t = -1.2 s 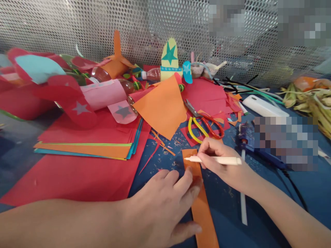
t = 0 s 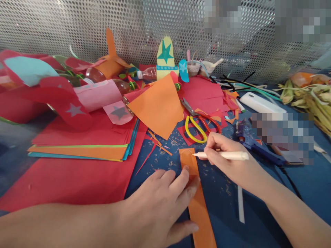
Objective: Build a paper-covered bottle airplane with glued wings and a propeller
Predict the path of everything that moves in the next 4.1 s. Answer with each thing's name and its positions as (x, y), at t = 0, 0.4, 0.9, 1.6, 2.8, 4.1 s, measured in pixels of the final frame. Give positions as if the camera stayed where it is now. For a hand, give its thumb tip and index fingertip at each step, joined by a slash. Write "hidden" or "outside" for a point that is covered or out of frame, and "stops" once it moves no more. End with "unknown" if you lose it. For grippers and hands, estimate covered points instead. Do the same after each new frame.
cream marker pen: (221, 156) (224, 157) (248, 144) (215, 170) (193, 171) (216, 121)
left hand: (195, 226)/(193, 183) (195, 227)/(194, 183) (194, 217)/(200, 176) (167, 171)/(181, 161) unknown
right hand: (204, 150)/(214, 157) (206, 150)/(217, 158) (227, 128)/(233, 143) (205, 163)/(211, 166) (190, 170)/(190, 173) (199, 132)/(206, 129)

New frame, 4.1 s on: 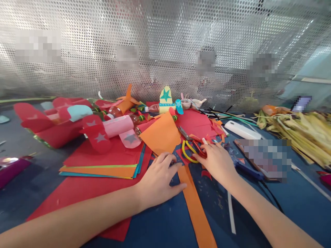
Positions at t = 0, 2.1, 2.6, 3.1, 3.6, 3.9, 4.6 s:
orange paper strip: (195, 205) (184, 165) (185, 162) (191, 171) (193, 173) (194, 175) (196, 175)
cream marker pen: (206, 144) (219, 154) stops
scissors with yellow and red handles: (190, 145) (216, 166) (215, 168) (214, 169) stops
left hand: (184, 183)/(182, 167) (196, 137)/(193, 134) (198, 139)/(195, 140) (201, 143)/(198, 145) (201, 144)/(198, 147) (202, 144)/(199, 146) (203, 145)/(200, 145)
right hand: (195, 153)/(201, 151) (216, 162)/(198, 167) unknown

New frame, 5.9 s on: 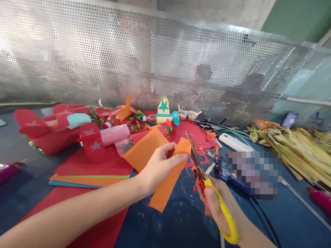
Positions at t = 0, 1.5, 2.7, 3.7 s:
orange paper strip: (170, 178) (158, 164) (158, 166) (158, 167)
left hand: (191, 154)/(186, 156) (184, 152)/(178, 161) (187, 156)/(178, 163) (187, 157)/(178, 166)
right hand: (202, 181)/(200, 192) (205, 197)/(197, 194) unknown

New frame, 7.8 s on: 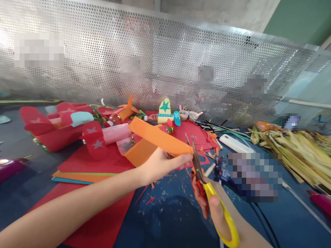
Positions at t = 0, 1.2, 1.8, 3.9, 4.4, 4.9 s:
orange paper strip: (160, 138) (163, 133) (167, 128) (177, 128) (179, 128) (177, 129)
left hand: (192, 156)/(185, 163) (190, 154)/(185, 161) (187, 150)/(183, 157) (189, 153)/(188, 162) stops
right hand: (209, 191)/(194, 192) (208, 193)/(197, 196) (208, 188)/(200, 195) (206, 192)/(191, 189) unknown

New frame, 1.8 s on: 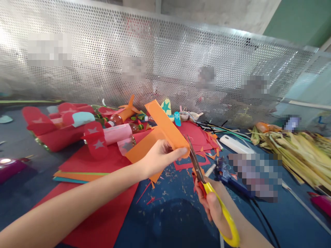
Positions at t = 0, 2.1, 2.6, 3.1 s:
orange paper strip: (168, 128) (178, 129) (180, 128) (178, 130)
left hand: (188, 150)/(184, 158) (190, 153)/(189, 162) stops
right hand: (208, 188)/(201, 195) (206, 192)/(191, 190) unknown

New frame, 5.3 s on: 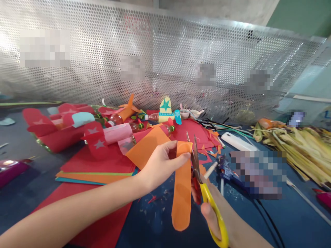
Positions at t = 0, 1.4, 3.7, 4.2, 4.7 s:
orange paper strip: (183, 186) (189, 195) (194, 196) (183, 181) (177, 174)
right hand: (203, 205)/(189, 189) (201, 201)/(183, 183) (200, 191)/(183, 180) (207, 190)/(201, 195) (205, 186)/(202, 194)

